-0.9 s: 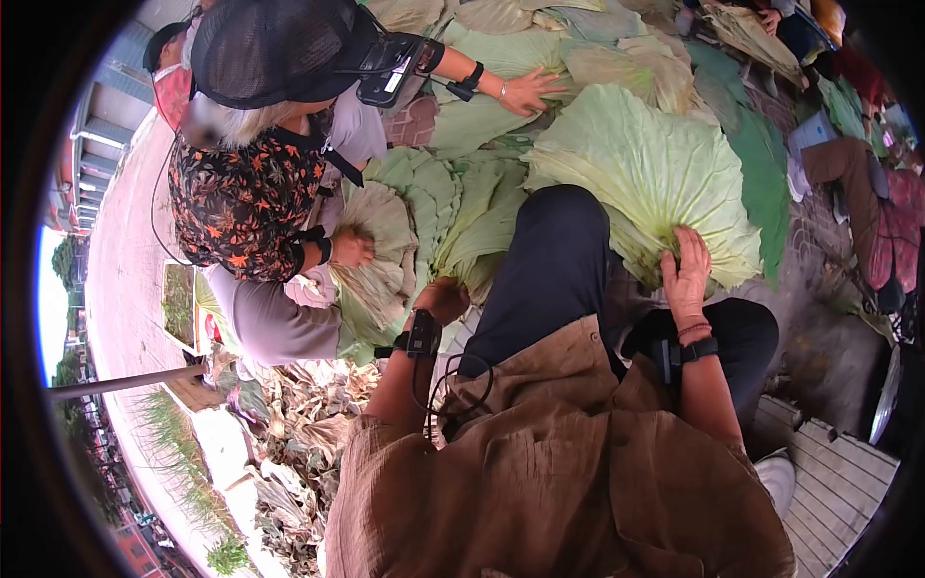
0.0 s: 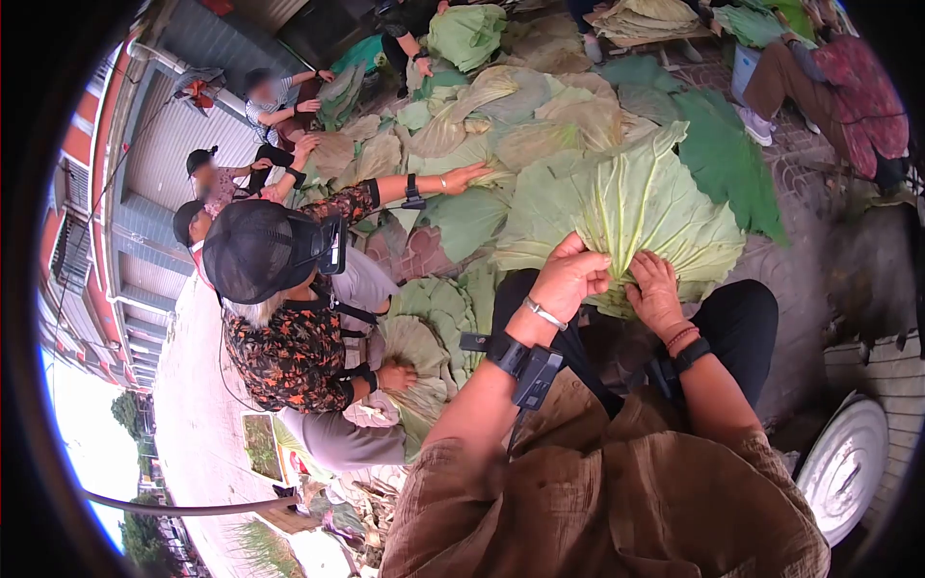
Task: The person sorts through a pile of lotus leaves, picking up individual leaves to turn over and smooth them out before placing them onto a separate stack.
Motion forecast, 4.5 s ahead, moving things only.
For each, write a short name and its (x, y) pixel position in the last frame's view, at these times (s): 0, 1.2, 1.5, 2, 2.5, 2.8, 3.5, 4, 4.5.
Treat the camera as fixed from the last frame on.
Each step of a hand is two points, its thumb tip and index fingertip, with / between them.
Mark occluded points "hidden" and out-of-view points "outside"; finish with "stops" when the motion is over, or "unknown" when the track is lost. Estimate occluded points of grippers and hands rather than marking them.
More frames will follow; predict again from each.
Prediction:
pale green wrinkled lotus leaf: hidden hidden (519, 310) (519, 310) (519, 310) (519, 310) (512, 309) (510, 299) (504, 288)
left hand: (602, 257)/(603, 238) (497, 294)/(495, 289) (505, 374)/(498, 380) (520, 364)/(521, 363) (514, 356)/(517, 359) (507, 355)/(513, 355) (517, 349)/(506, 355) (510, 345)/(505, 348) (481, 337)/(478, 335)
right hand: (632, 289)/(629, 260) (659, 274)/(645, 244) (658, 276)/(643, 246) stops

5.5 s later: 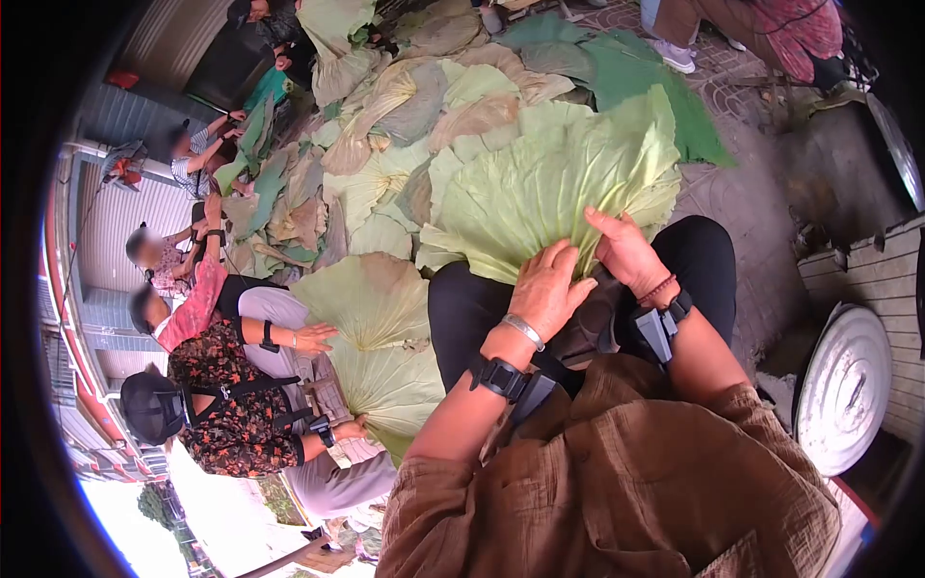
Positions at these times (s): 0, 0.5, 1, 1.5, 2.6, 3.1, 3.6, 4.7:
pale green folded lotus leaf: hidden hidden (652, 191) (653, 166) (588, 141) (586, 177) stops
pale green wrinkled lotus leaf: (556, 181) (565, 187) (575, 172) (556, 138) (491, 204) stops
left hand: (587, 278)/(572, 257) (518, 256)/(529, 276) (490, 213)/(498, 219) (465, 201)/(466, 198) (518, 259)/(523, 263) (539, 224)/(539, 233) (521, 235)/(509, 236) (420, 275)/(421, 276)
right hand: (592, 207)/(587, 204) (597, 202)/(600, 206) (591, 220)/(582, 205) (675, 187)/(674, 162) (637, 185)/(626, 171) (600, 214)/(603, 200) (628, 206)/(650, 182) (540, 264)/(543, 234)

